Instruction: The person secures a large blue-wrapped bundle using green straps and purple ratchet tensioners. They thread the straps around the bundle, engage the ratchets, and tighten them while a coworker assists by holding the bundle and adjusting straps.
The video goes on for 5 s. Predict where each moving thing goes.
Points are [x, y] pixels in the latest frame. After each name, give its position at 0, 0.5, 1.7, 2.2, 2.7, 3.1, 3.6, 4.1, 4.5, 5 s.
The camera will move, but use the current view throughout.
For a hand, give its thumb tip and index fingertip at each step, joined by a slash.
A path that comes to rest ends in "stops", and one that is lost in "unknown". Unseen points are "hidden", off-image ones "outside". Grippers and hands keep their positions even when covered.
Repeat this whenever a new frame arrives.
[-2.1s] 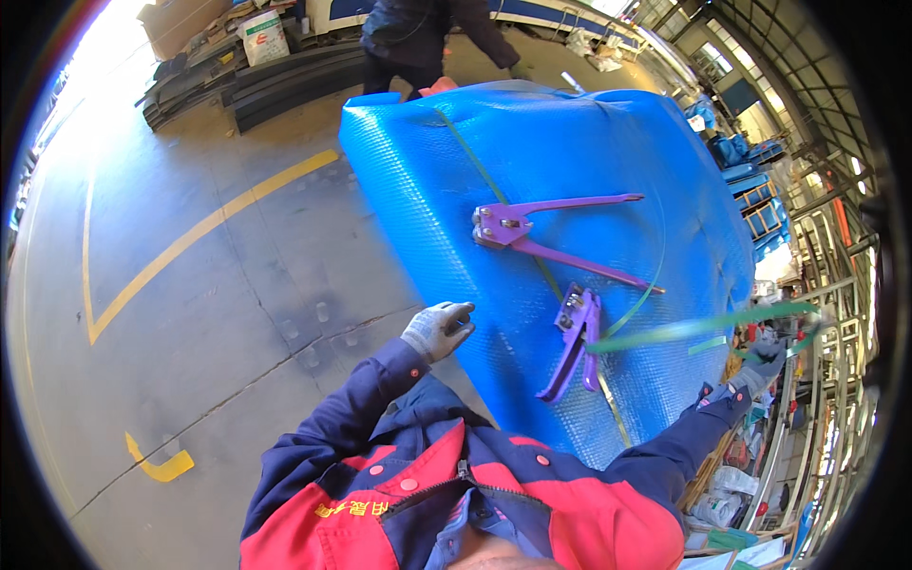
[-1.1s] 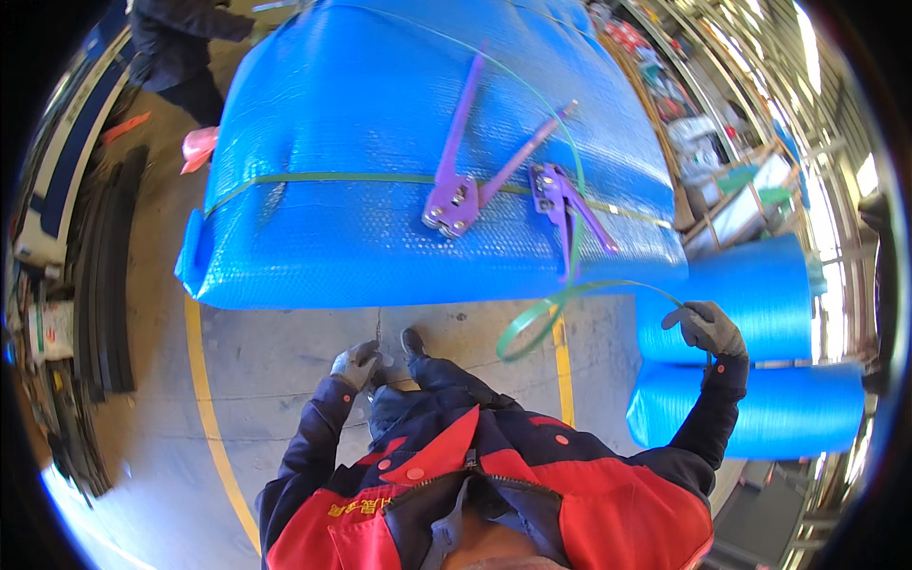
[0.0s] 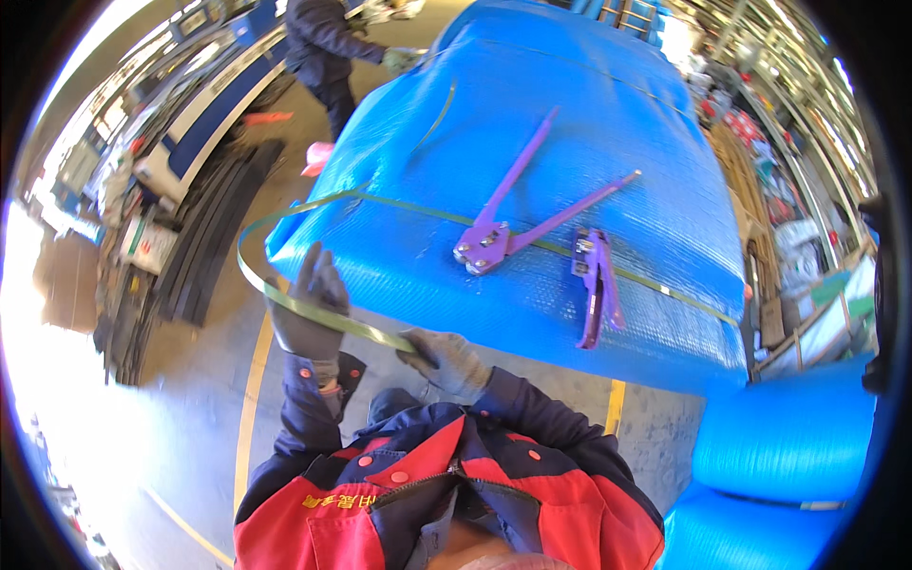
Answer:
loose green plastic strap: [278, 296] [254, 237] [235, 235] [243, 210] [230, 170] [240, 213] [260, 189] [298, 214] [299, 203] [291, 198]
purple long-handled strap crimper: [510, 228] [510, 228] [510, 228] [510, 228] [510, 228] [510, 228] [510, 228] [510, 228] [529, 234] [653, 250]
left hand: [268, 281]/[315, 251] [250, 300]/[254, 297] [197, 200]/[198, 191] [224, 173]/[226, 170] [232, 192]/[236, 189] [223, 169]/[229, 164] [241, 227]/[244, 230] [278, 254]/[282, 255] [279, 248]/[283, 248] [270, 240]/[271, 240]
right hand: [404, 358]/[403, 343] [357, 369]/[354, 361] [322, 311]/[324, 332] [296, 324]/[296, 332] [316, 337]/[313, 319] [349, 325]/[336, 320] [409, 311]/[415, 307] [518, 279]/[540, 272] [546, 229]/[554, 239] [696, 235]/[701, 231]

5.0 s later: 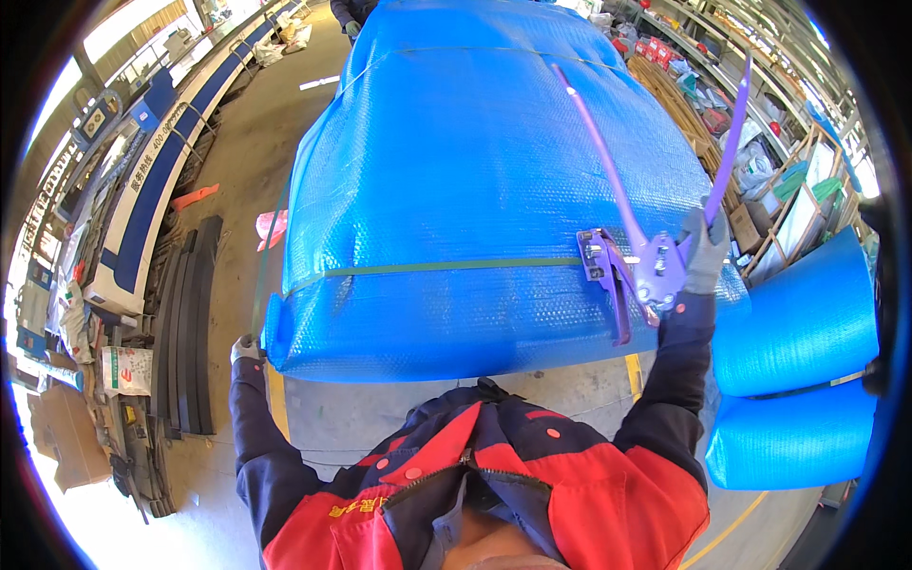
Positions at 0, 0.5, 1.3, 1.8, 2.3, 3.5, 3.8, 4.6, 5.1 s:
loose green plastic strap: [259, 285] [245, 292] hidden hidden hidden hidden hidden hidden [536, 399]
purple long-handled strap crimper: [660, 239] [676, 248] [663, 222] stops
left hand: [256, 337]/[257, 336] [236, 335]/[235, 335] [245, 365]/[245, 354] [359, 376]/[361, 370] [369, 376]/[371, 370] [400, 360]/[401, 357] [406, 358]/[407, 356] [455, 382]/[454, 380] [540, 426]/[539, 424]
right hand: [695, 214]/[696, 207] [698, 234]/[700, 227] [528, 386]/[519, 391] [435, 389]/[439, 389] [435, 388]/[438, 390] [466, 360]/[470, 365] [474, 365]/[479, 372] [504, 389]/[507, 397] [547, 363]/[534, 370]

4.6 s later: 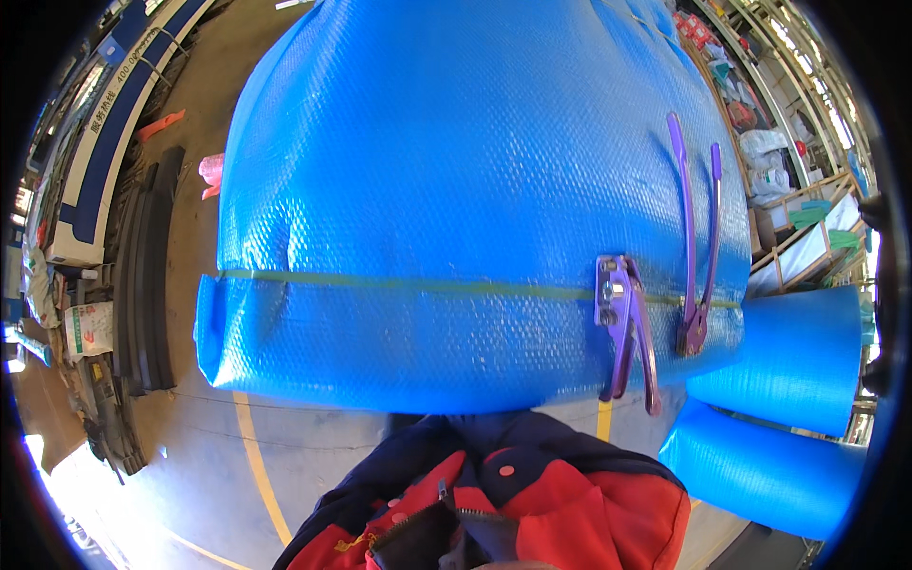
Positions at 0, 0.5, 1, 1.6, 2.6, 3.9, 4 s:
loose green plastic strap: hidden [501, 401] [477, 414] [518, 383] [594, 216] [707, 271] [702, 264]
left hand: [415, 371]/[414, 365] [502, 432]/[500, 427] [466, 456]/[463, 448] [574, 439]/[581, 431] [497, 129]/[472, 94] [694, 299]/[694, 296] [692, 293]/[690, 291]
right hand: [468, 388]/[471, 394] [520, 364]/[504, 367] [472, 382]/[466, 381] [497, 392]/[488, 395] [584, 263]/[561, 267] [738, 251]/[733, 222] [732, 238]/[728, 213]

